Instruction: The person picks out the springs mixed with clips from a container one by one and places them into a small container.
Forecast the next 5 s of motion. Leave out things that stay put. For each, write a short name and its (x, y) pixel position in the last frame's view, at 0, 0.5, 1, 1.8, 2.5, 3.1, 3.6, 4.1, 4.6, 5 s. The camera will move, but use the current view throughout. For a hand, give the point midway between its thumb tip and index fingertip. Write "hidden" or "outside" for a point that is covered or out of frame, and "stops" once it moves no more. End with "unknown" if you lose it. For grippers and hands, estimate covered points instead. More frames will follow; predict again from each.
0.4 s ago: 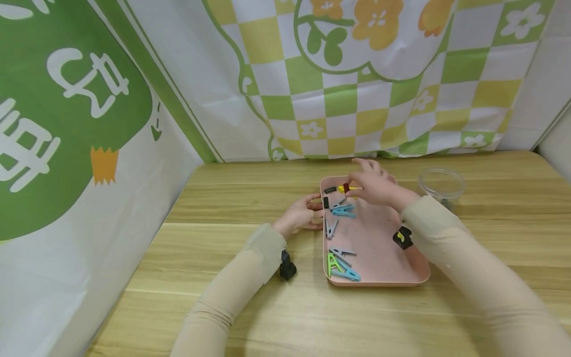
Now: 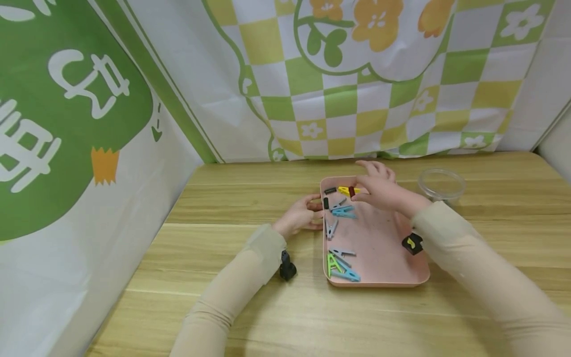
dark red spring: (352, 191) (359, 192) (371, 189) (412, 182) (435, 179) hidden hidden hidden hidden hidden
right hand: (342, 195) (349, 195) (361, 191) (399, 183) (423, 180) (420, 177) (415, 177) (399, 180) (378, 180) (352, 186)

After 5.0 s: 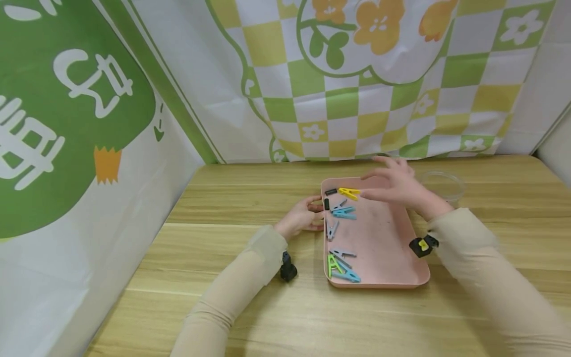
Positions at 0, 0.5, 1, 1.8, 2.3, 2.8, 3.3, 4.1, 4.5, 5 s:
right hand: (353, 187) (330, 194) (326, 198) (320, 202) stops

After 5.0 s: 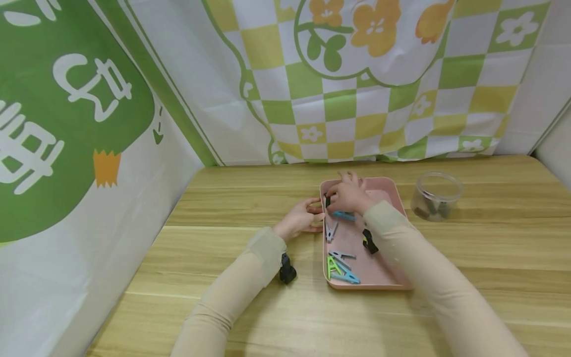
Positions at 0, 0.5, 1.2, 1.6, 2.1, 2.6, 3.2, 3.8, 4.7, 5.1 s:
dark green spring: (328, 201) (332, 198) (337, 197) (337, 198) (340, 197) (347, 196) (360, 200) (377, 197) (417, 179) (430, 177)
right hand: (318, 202) (322, 199) (327, 196) (327, 198) (330, 197) (337, 198) (350, 200) (366, 197) (407, 181) (419, 179)

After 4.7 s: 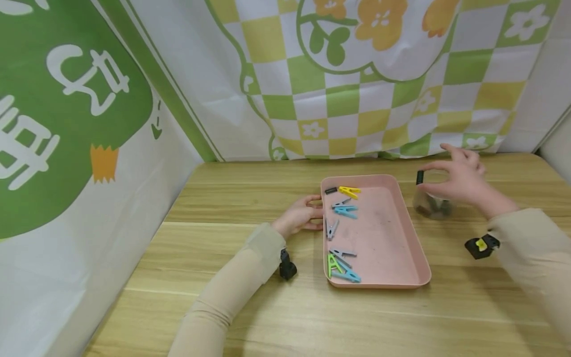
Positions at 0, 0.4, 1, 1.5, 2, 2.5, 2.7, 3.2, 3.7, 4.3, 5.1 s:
dark green spring: (420, 178) (433, 175) (439, 176) hidden hidden hidden hidden hidden hidden hidden hidden
right hand: (410, 179) (423, 177) (428, 177) (428, 175) (427, 175) (424, 175) (421, 175) (408, 175) (387, 175) (364, 180) (339, 184)

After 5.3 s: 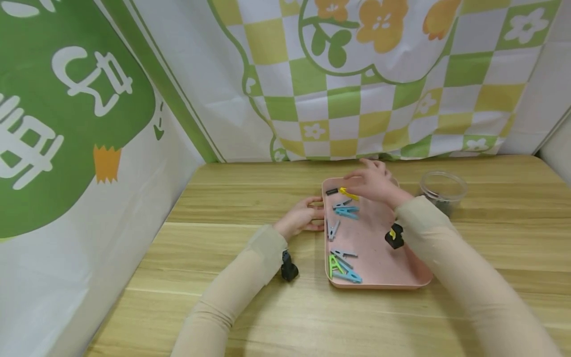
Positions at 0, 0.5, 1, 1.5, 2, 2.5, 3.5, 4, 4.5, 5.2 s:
dark green spring: (332, 191) (332, 191) (332, 191) (332, 191) (333, 192) (334, 193) (334, 193) (336, 189) (338, 188) (344, 192)
right hand: (336, 184) (330, 186) (325, 190) (326, 191) (326, 193) (327, 194) (327, 193) (330, 189) (333, 188) (339, 192)

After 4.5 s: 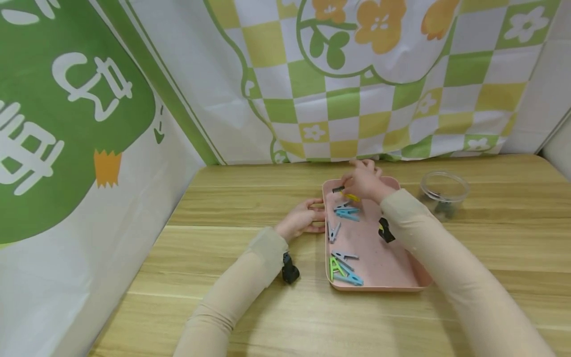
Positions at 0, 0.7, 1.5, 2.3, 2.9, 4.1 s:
dark green spring: (338, 189) (345, 193) (353, 199) (389, 185) (414, 177) (438, 176)
right hand: (333, 189) (339, 194) (347, 198) (383, 185) (407, 179) (432, 176)

